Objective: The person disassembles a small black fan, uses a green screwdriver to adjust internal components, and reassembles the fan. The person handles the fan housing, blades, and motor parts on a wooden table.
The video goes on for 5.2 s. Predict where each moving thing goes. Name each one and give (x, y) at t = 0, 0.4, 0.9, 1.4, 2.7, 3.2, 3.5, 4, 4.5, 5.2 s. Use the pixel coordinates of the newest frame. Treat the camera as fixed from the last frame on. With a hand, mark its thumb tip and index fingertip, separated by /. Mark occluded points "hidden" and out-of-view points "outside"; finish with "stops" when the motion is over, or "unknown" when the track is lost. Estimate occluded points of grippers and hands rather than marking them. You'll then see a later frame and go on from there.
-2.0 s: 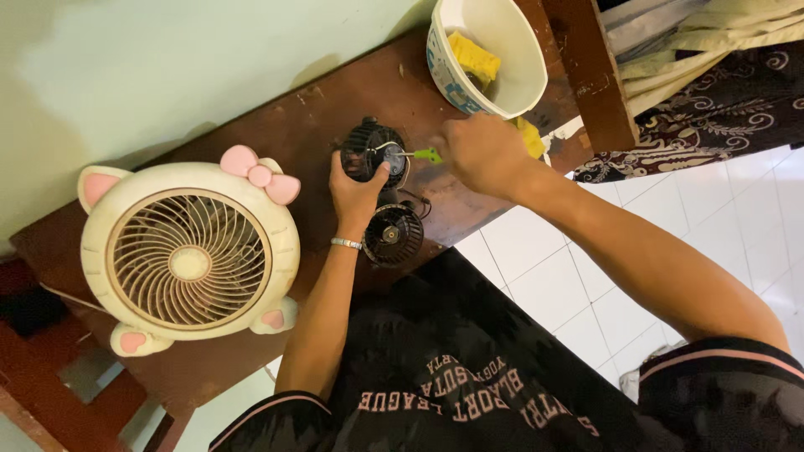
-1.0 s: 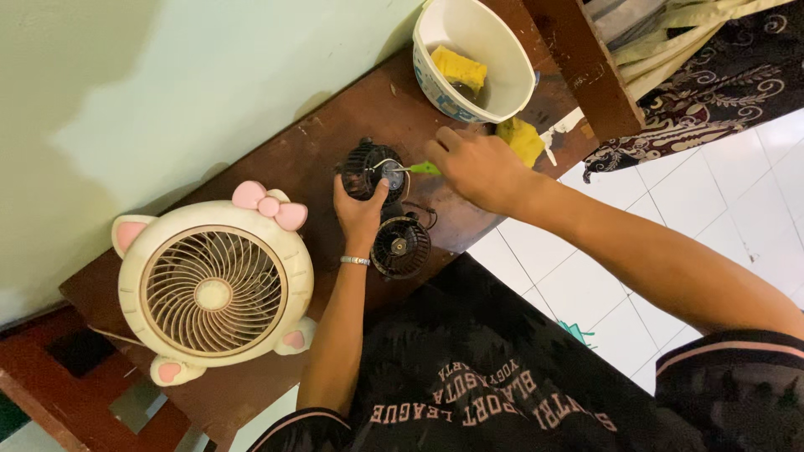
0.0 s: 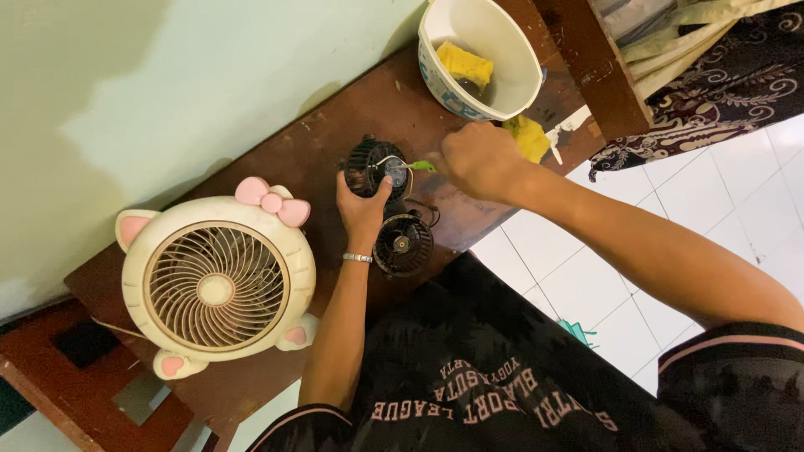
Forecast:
right hand: (431, 160)/(464, 168) (456, 164)/(453, 149) (431, 171)/(461, 173) (449, 170)/(436, 156) (452, 166)/(443, 146) (463, 167)/(433, 138) (455, 172)/(437, 152) (431, 175)/(446, 146) (433, 182)/(444, 145) (435, 170)/(448, 153)

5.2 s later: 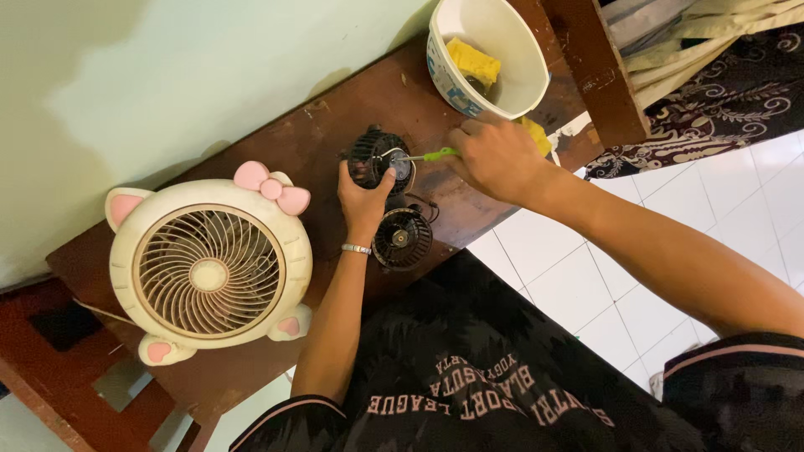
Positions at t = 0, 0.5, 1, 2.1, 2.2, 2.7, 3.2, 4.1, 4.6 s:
right hand: (444, 163)/(458, 148) (446, 166)/(465, 153) (455, 167)/(464, 144) (454, 157)/(470, 144) (452, 148)/(473, 153) (460, 150)/(472, 150) (463, 162)/(467, 146) (455, 151)/(466, 152) (449, 150)/(468, 152)

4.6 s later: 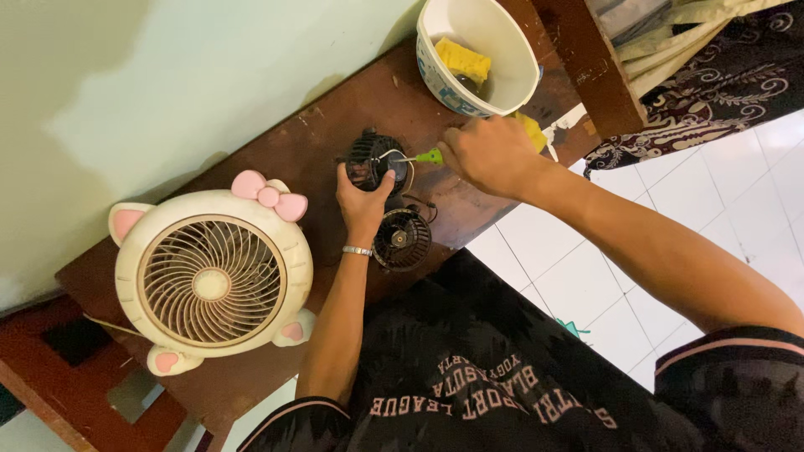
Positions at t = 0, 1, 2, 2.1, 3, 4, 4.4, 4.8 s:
green screwdriver: (432, 157) (450, 159) (456, 180) (457, 180) (454, 177) (454, 175) (458, 172) (452, 168)
right hand: (442, 151)/(461, 150) (457, 169)/(472, 160) (461, 193)/(467, 175) (461, 193)/(468, 175) (457, 188)/(459, 170) (461, 185)/(455, 154) (462, 192)/(459, 153) (451, 172)/(465, 146)

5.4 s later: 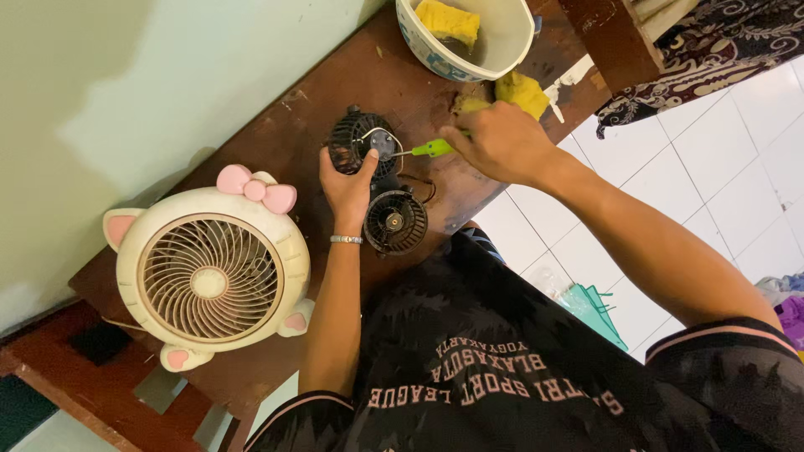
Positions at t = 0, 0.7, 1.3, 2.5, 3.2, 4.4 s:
green screwdriver: (438, 148) (438, 145) (441, 147) (459, 130) (446, 132) (449, 123)
right hand: (446, 136)/(461, 139) (442, 127)/(459, 124) (451, 131)/(463, 125) (473, 144)/(466, 120) (458, 145)/(454, 121) (461, 140)/(457, 107)

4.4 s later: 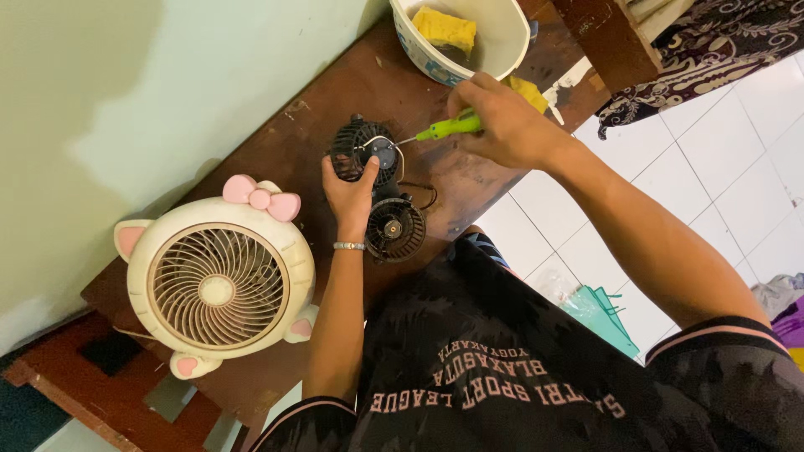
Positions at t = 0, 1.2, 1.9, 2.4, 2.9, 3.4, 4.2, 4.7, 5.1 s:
right hand: (459, 144)/(453, 112) (461, 129)/(459, 114) (461, 134)/(455, 112) (457, 151)/(444, 128) (462, 136)/(461, 104) (442, 114)/(443, 93) (451, 102)/(453, 83) (469, 116)/(466, 92) (458, 102)/(482, 110)

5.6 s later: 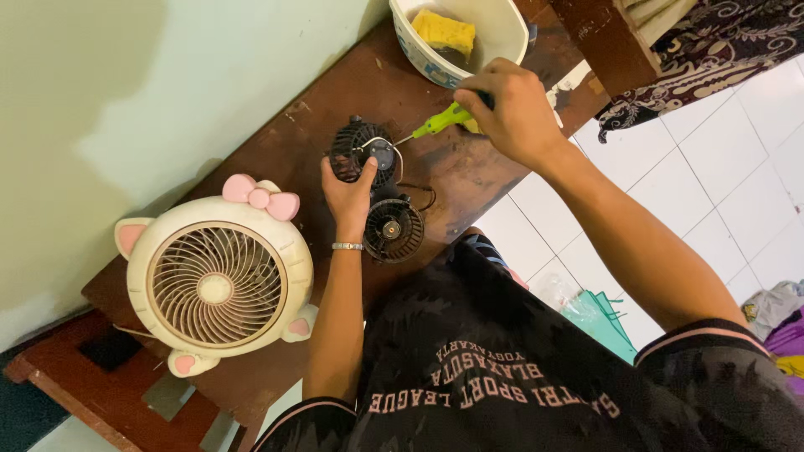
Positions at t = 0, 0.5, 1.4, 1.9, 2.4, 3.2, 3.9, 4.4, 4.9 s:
right hand: (459, 96)/(462, 93) (474, 128)/(457, 96) (450, 115)/(465, 112) (453, 108)/(456, 95) (475, 129)/(457, 95) (461, 102)/(474, 108) (472, 128)/(457, 96) (468, 130)/(456, 96) (454, 119)/(456, 101)

